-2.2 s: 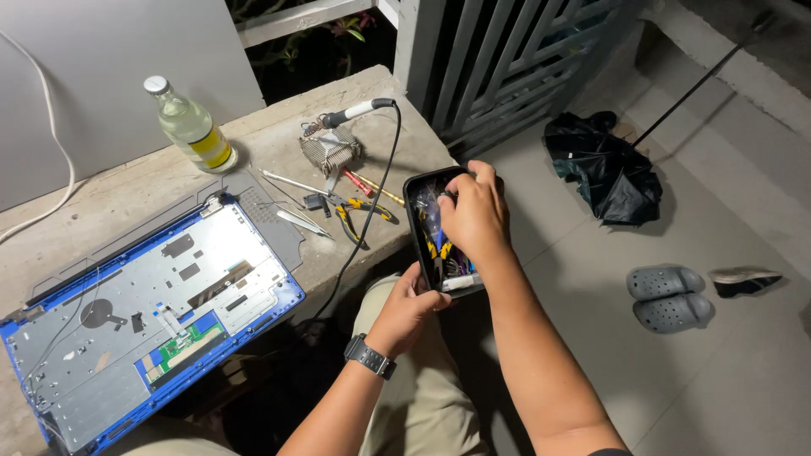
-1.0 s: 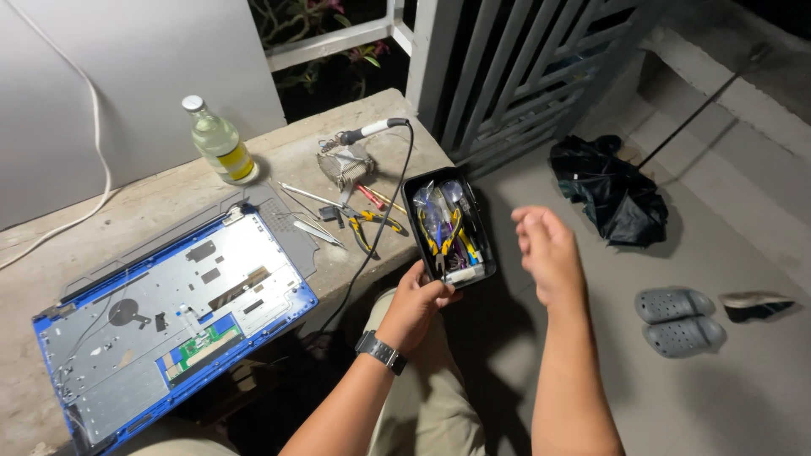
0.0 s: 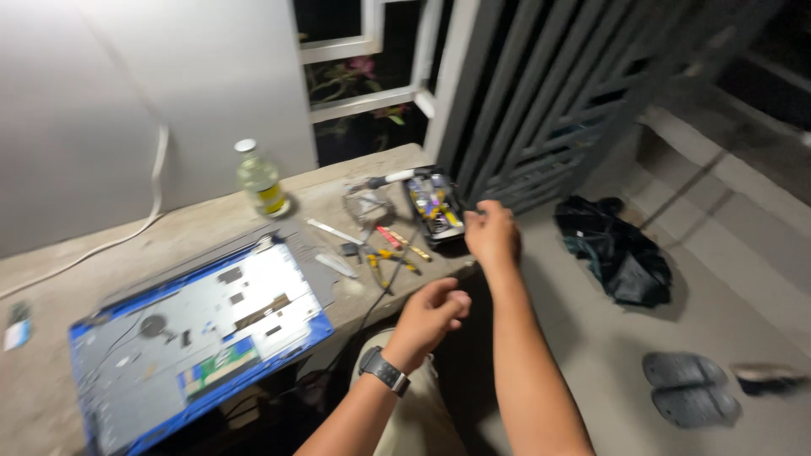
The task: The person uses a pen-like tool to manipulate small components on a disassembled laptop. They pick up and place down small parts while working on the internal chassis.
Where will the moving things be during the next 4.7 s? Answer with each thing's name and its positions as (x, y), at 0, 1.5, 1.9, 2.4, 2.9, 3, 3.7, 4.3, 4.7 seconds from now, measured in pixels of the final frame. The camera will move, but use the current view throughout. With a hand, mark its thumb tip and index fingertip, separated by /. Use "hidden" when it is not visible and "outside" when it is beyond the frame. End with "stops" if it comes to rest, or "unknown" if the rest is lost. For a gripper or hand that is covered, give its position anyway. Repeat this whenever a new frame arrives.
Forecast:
black precision screwdriver: hidden (217, 270) (213, 274) (144, 248) (109, 251) (107, 251) (105, 252) (111, 254) (125, 254)
left hand: (467, 299)/(454, 282) (57, 325)/(55, 322) (43, 321)/(43, 327) (64, 304)/(61, 300) (59, 297)/(60, 295) (60, 297)/(61, 293) (71, 312)/(66, 306) (74, 315)/(73, 303) (105, 309)/(103, 300)
right hand: (470, 215)/(480, 207) (205, 272)/(198, 262) (205, 275)/(198, 265) (124, 266)/(127, 254) (85, 273)/(87, 258) (84, 275)/(86, 260) (89, 275)/(86, 263) (98, 278)/(94, 267) (111, 273)/(109, 263)

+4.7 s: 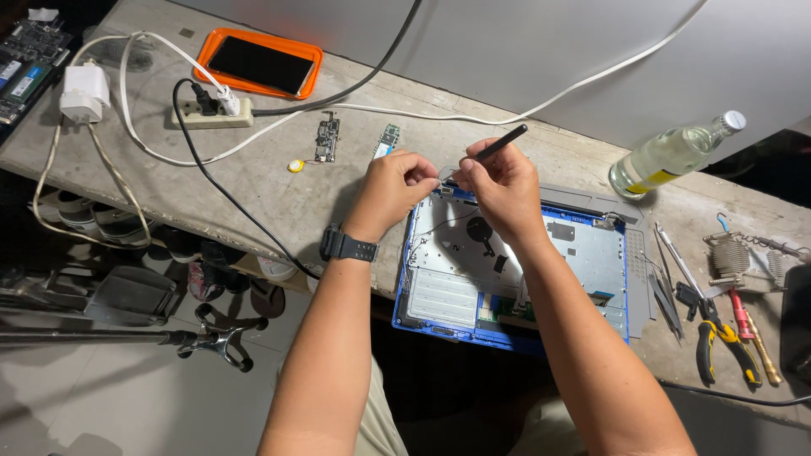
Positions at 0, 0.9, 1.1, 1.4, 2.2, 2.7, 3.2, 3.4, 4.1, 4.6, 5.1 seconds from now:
black precision screwdriver: (488, 151) (496, 151) (497, 151) (496, 151) (494, 159) (498, 160) (487, 161) (474, 161) (461, 159) (463, 152) (459, 148)
left hand: (432, 184)/(436, 176) (435, 178)/(442, 168) (441, 179)/(444, 167) (444, 179)/(446, 166) (445, 182)/(441, 167) (445, 186)/(443, 167) (417, 164)/(422, 152) (418, 165)/(422, 154) (421, 166)/(426, 153) (424, 173)/(436, 169) (439, 176)/(449, 180)
right hand: (466, 160)/(469, 150) (476, 156)/(477, 150) (474, 154)/(478, 150) (473, 155)/(476, 152) (469, 161)/(474, 158) (474, 163)/(478, 160) (468, 170)/(470, 167) (455, 172)/(456, 170) (449, 171)/(448, 167) (455, 168)/(450, 164) (448, 168)/(463, 163)

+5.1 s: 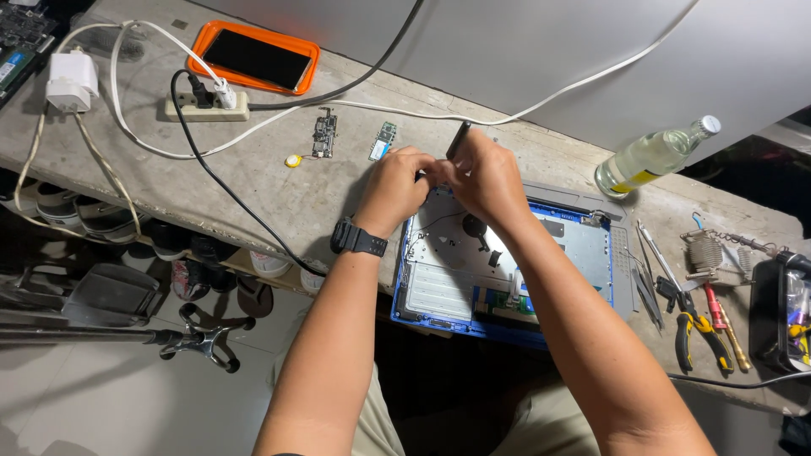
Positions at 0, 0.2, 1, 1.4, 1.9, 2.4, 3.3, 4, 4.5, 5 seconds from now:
black precision screwdriver: (455, 147) (458, 140) (455, 140) (455, 137) (453, 140) (492, 138) (505, 155) (498, 163) (484, 165) (465, 161)
left hand: (435, 174)/(444, 177) (437, 176)/(444, 177) (368, 145)/(373, 137) (383, 157)/(384, 152) (388, 160)/(385, 161) (383, 143)/(384, 146) (448, 171)/(436, 155) (444, 176)/(446, 167) (423, 176)/(446, 169) (421, 175)/(438, 171)
right hand: (444, 166)/(458, 161) (451, 145)/(452, 107) (444, 137)/(446, 106) (447, 140)/(448, 101) (449, 144)/(442, 112) (472, 147)/(475, 136) (474, 156)/(477, 154) (468, 165)/(470, 162) (463, 173)/(463, 171) (452, 177)/(451, 173)

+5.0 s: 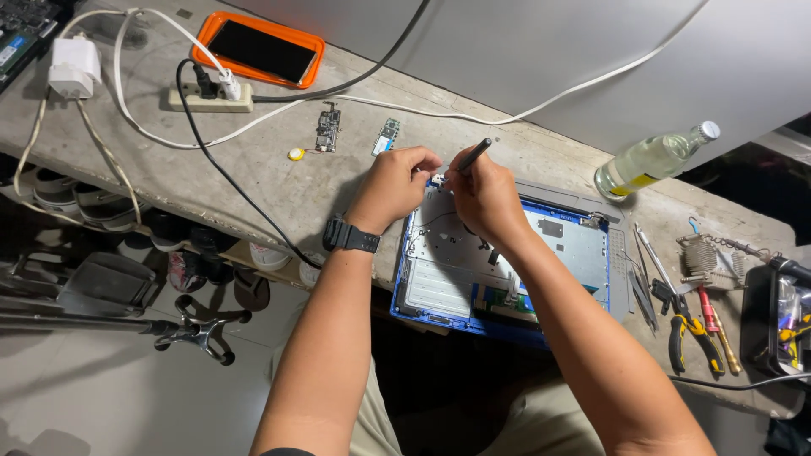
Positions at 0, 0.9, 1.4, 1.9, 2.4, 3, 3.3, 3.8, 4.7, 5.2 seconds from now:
black precision screwdriver: (468, 160) (467, 153) (464, 142) (463, 147) (462, 146) (455, 157) (458, 157) (480, 150) (519, 157) (520, 157)
left hand: (423, 172)/(441, 169) (429, 176)/(440, 175) (447, 182)/(450, 181) (450, 178)/(450, 167) (421, 152)/(436, 144) (387, 150)/(390, 148) (389, 152)/(388, 152) (382, 142)/(380, 147) (449, 151)/(445, 146) (451, 153)/(449, 147)
right hand: (454, 175)/(454, 171) (459, 172)/(458, 167) (453, 152)/(474, 114) (462, 143)/(453, 111) (452, 142)/(452, 117) (455, 147)/(447, 123) (459, 152)/(454, 123) (470, 152)/(468, 141) (482, 154)/(496, 149) (480, 157)/(495, 153)

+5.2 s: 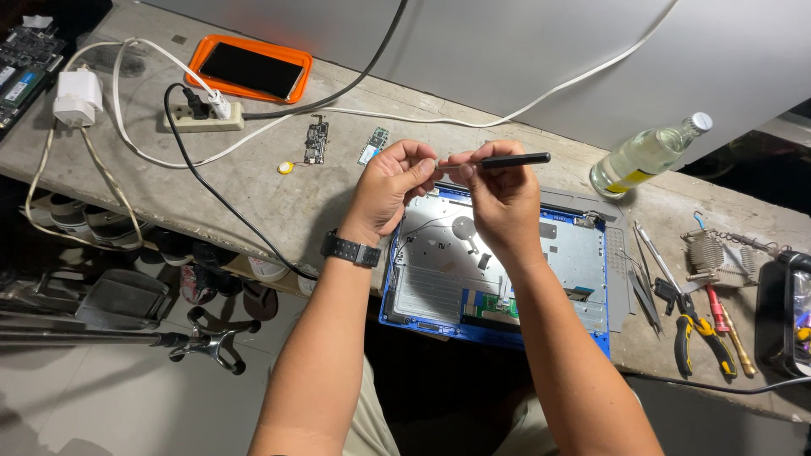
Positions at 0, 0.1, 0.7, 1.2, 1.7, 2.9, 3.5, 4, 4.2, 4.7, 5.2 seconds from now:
black precision screwdriver: (498, 161) (497, 162) (495, 164) (484, 169) (464, 175) (458, 157) (462, 153) (455, 150) (455, 147) (458, 153) (434, 137)
left hand: (434, 159)/(433, 154) (434, 160)/(433, 154) (440, 166)/(438, 161) (422, 169)/(423, 171) (422, 178)/(424, 174) (432, 188)/(441, 184) (449, 189)/(447, 179) (442, 186)/(447, 184) (436, 186)/(447, 186) (379, 147)/(389, 133) (380, 163)/(382, 158)
right hand: (458, 163)/(473, 158) (459, 163)/(472, 159) (460, 166)/(472, 163) (460, 180)/(465, 174) (451, 183)/(450, 180) (452, 175)/(452, 178) (445, 148)/(447, 123) (452, 154)/(439, 117) (445, 154)/(440, 117) (447, 172)/(444, 165) (413, 149)/(414, 145)

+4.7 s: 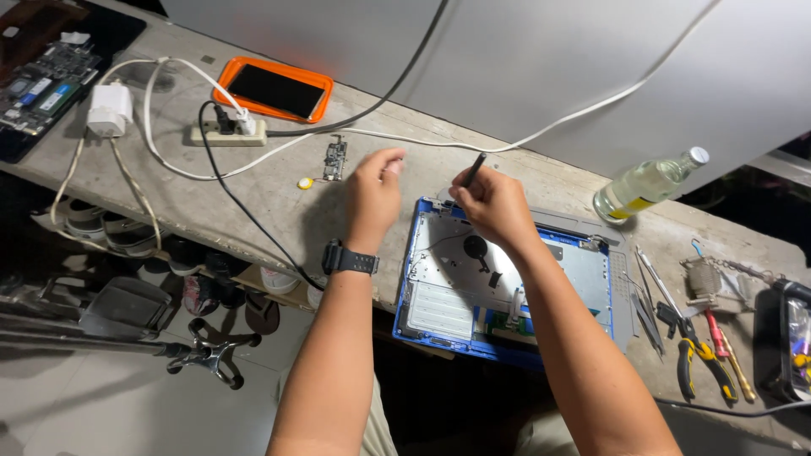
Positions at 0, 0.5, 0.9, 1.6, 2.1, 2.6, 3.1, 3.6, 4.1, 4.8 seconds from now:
black precision screwdriver: (470, 175) (447, 159) (464, 161) (494, 167) (488, 164) (490, 164) (483, 170) (496, 166) (497, 176) (470, 181)
left hand: (395, 166)/(405, 153) (393, 181)/(396, 176) (396, 182)/(396, 183) (414, 175)/(413, 174) (424, 169)/(424, 168) (427, 168)/(430, 170) (429, 167)/(430, 169) (439, 170)/(437, 168) (426, 164)/(426, 168) (424, 173)/(425, 173)
right hand: (459, 192)/(456, 185) (427, 169)/(428, 166) (443, 170)/(445, 167) (461, 172)/(470, 166) (457, 168)/(463, 163) (457, 166)/(461, 161) (450, 169)/(458, 166) (462, 166)/(469, 164) (463, 182)/(470, 178) (451, 195)/(452, 190)

